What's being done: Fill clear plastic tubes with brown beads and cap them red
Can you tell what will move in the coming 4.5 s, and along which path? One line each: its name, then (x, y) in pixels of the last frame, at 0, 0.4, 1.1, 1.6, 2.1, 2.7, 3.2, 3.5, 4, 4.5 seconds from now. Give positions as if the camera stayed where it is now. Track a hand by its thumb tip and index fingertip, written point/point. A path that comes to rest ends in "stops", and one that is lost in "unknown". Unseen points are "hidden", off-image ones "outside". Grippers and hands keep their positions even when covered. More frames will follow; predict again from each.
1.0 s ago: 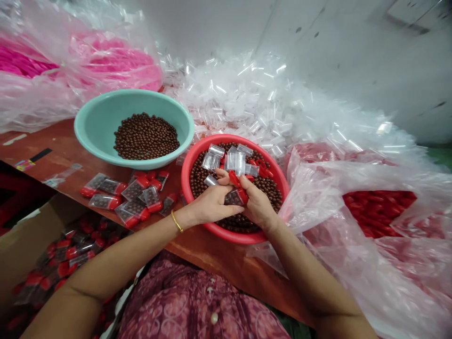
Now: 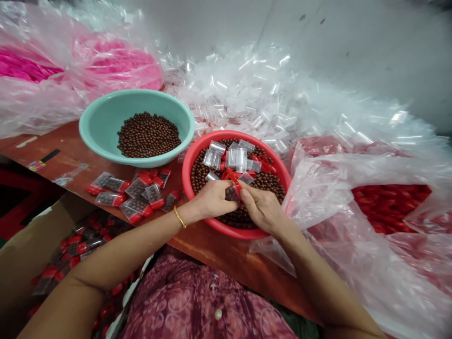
red cap: (238, 190) (239, 192) (230, 178) hidden hidden hidden hidden hidden hidden hidden
clear plastic tube: (246, 178) (246, 178) (246, 178) (246, 178) (247, 176) (251, 177) (255, 179) (253, 182) (246, 190) (242, 187)
left hand: (238, 203)/(237, 198) (247, 202)/(239, 197) (236, 185)/(233, 180) (133, 188)/(128, 179) (247, 183)/(239, 179) (232, 198)/(228, 198) (256, 189)/(259, 182) (255, 193)/(255, 186) (252, 200)/(247, 197) (249, 199)/(245, 195)
right hand: (241, 190)/(229, 181) (236, 189)/(232, 170) (222, 203)/(231, 173) (263, 175)/(257, 173) (249, 178)/(248, 170) (266, 168)/(258, 165) (265, 163)/(263, 160) (262, 164)/(259, 162) (256, 191)/(241, 178) (249, 191)/(252, 194)

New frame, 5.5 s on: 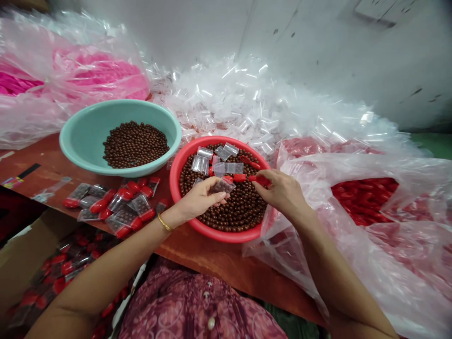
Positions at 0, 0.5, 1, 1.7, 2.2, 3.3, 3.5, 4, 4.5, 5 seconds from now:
clear plastic tube: (223, 186) (222, 190) (221, 196) (219, 199) (222, 209) hidden hidden hidden hidden hidden
red cap: (258, 180) (244, 172) (228, 187) (225, 196) (230, 209) hidden hidden hidden hidden hidden
clear plastic tube: hidden hidden hidden hidden hidden (215, 189) (223, 180) (222, 169) stops
left hand: (229, 196)/(229, 190) (229, 198)/(228, 195) (229, 205)/(228, 197) (227, 210)/(218, 207) (223, 218)/(222, 213) (182, 199)/(176, 190) (219, 190)/(215, 184) (210, 171)/(207, 164) (199, 199)/(197, 197) (218, 201)/(220, 203)
right hand: (254, 180)/(254, 179) (238, 181)/(231, 177) (232, 197)/(222, 184) (226, 203)/(220, 183) (224, 167)/(207, 164) (223, 194)/(223, 186) (223, 193)/(224, 181) (228, 169)/(229, 158) (211, 184)/(210, 184) (258, 169)/(255, 167)

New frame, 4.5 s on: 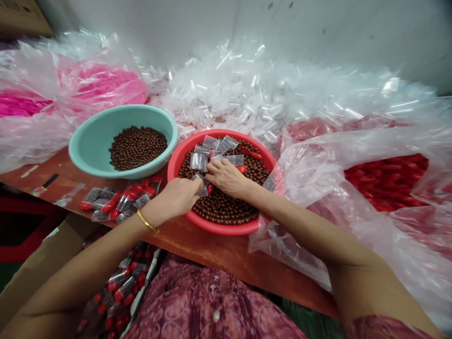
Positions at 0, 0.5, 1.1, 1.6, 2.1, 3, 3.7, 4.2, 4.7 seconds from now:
clear plastic tube: hidden hidden (238, 175) (236, 179) (235, 179) (224, 169) (227, 173) (229, 176) (232, 179)
red cap: hidden (250, 164) (256, 159) (244, 166) (245, 170) (251, 183) (249, 155) (245, 167) (237, 169)
left hand: (198, 194)/(196, 192) (219, 195)/(221, 198) (243, 187)/(241, 177) (242, 191)/(240, 179) (241, 192)/(244, 183) (233, 182)/(231, 169) (234, 187)/(234, 174) (238, 188)/(238, 179) (237, 189)/(241, 178)
right hand: (210, 179)/(210, 179) (255, 159)/(252, 157) (263, 156)/(269, 161) (250, 175)/(245, 165) (246, 177)/(239, 173) (251, 185)/(252, 184) (236, 161)/(237, 165) (232, 172)/(231, 166) (242, 171)/(232, 166)

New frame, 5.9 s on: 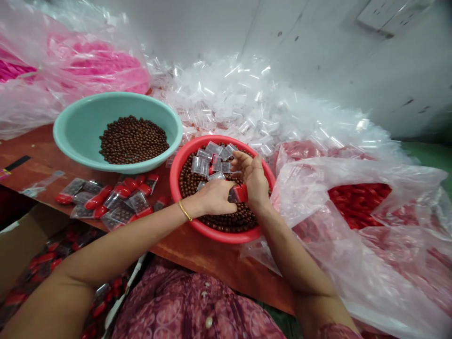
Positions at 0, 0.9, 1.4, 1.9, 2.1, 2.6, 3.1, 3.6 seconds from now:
clear plastic tube: (233, 195) (132, 199) hidden hidden hidden hidden hidden hidden
red cap: (242, 193) (143, 191) hidden hidden hidden hidden hidden hidden
clear plastic tube: (202, 186) (202, 186) (202, 186) (216, 185) (222, 184) (237, 184) (234, 182) (227, 189)
red cap: hidden (247, 160) (251, 166) (252, 164) (253, 165) (258, 163) (258, 166) (237, 182)
left hand: (234, 207)/(230, 203) (149, 204)/(143, 199) unknown
right hand: (259, 152)/(229, 152) (254, 166)/(252, 162) (255, 172)/(253, 166) (255, 172)/(251, 166) (255, 173)/(252, 168) (257, 169)/(253, 165) (261, 171)/(250, 169) (244, 190)/(233, 178)

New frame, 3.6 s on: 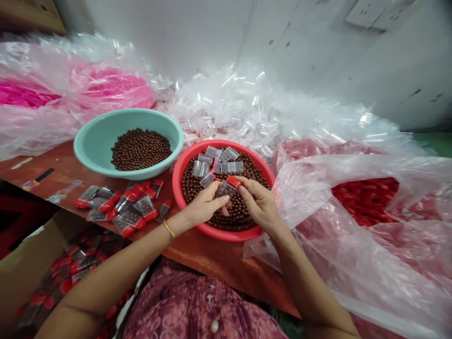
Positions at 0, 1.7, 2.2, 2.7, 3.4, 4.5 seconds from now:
clear plastic tube: (226, 189) (173, 214) (131, 217) hidden hidden hidden
red cap: (234, 182) (183, 206) hidden hidden hidden hidden
clear plastic tube: (207, 180) (207, 180) (207, 180) (211, 180) (209, 194) (236, 183)
left hand: (231, 197)/(230, 195) (183, 213)/(177, 216) (142, 215)/(141, 207) (209, 182)/(205, 178) (210, 183)/(207, 187) (234, 189)/(236, 188)
right hand: (241, 188)/(230, 178) (226, 171)/(217, 174) (226, 184)/(228, 186) (229, 191)/(231, 186) (246, 178)/(245, 173) (252, 170)/(246, 170)

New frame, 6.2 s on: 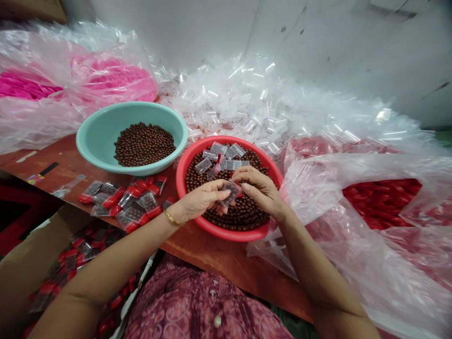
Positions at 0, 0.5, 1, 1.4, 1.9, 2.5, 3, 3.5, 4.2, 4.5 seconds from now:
clear plastic tube: (229, 192) (215, 179) (216, 182) (214, 181) (213, 181) (213, 183) (214, 182) (222, 187) (221, 188) (223, 192)
red cap: hidden (234, 178) (232, 179) (232, 183) (227, 182) (238, 180) (238, 155) stops
red cap: hidden (236, 192) (237, 190) (244, 197) (224, 201) (222, 202) (226, 198) (241, 188) (233, 195) (227, 183)
left hand: (235, 193)/(235, 193) (227, 190)/(222, 180) (230, 190)/(222, 184) (232, 187)/(221, 183) (229, 187)/(219, 182) (228, 188)/(220, 184) (230, 187)/(219, 184) (237, 195)/(226, 190) (231, 199)/(227, 194) (228, 204)/(228, 198)
right hand: (242, 186)/(231, 185) (239, 177)/(241, 182) (233, 189)/(238, 186) (235, 184)/(238, 193) (231, 189)/(230, 189) (242, 185)/(241, 191) (220, 198)/(226, 188) (241, 182)/(243, 180) (237, 196)/(231, 198) (234, 188)/(223, 179)

